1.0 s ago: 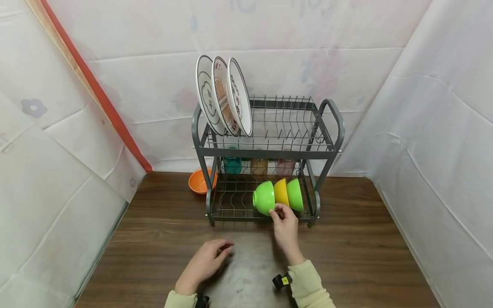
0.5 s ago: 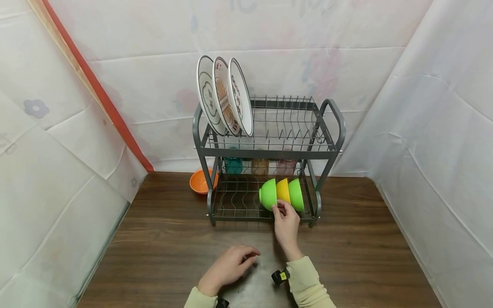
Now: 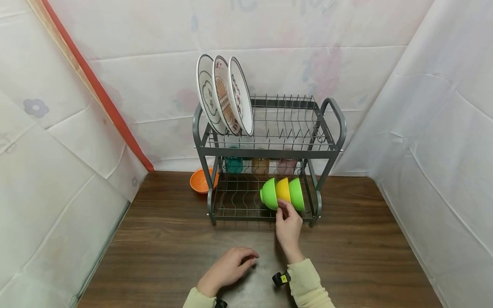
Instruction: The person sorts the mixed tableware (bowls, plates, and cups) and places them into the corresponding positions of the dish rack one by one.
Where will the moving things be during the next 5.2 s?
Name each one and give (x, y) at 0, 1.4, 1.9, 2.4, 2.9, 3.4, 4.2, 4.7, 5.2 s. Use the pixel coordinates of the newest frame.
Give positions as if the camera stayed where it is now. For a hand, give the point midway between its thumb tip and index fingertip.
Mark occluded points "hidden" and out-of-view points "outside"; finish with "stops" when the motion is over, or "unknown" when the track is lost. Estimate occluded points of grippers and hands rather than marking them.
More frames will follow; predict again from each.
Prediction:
orange plastic bowl: (203, 181) (203, 181) (203, 181) (203, 178) (202, 179) (195, 187) (184, 216) (188, 225) (216, 239)
left hand: (251, 260) (195, 216) (195, 195) (198, 193) (198, 194) (197, 200) (192, 227) (198, 240) (216, 258)
right hand: (272, 205) (286, 241) (308, 249) (316, 249) (301, 249) (286, 255) (282, 256) (287, 253) (286, 252)

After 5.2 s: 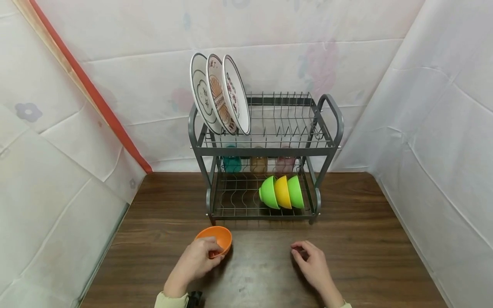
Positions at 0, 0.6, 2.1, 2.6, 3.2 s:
orange plastic bowl: (215, 240) (248, 253) (261, 245) (253, 224) (252, 197)
left hand: (216, 259) (245, 272) (237, 241) (205, 231) (197, 235)
right hand: (286, 251) (263, 261) (266, 258) (259, 239) (252, 211)

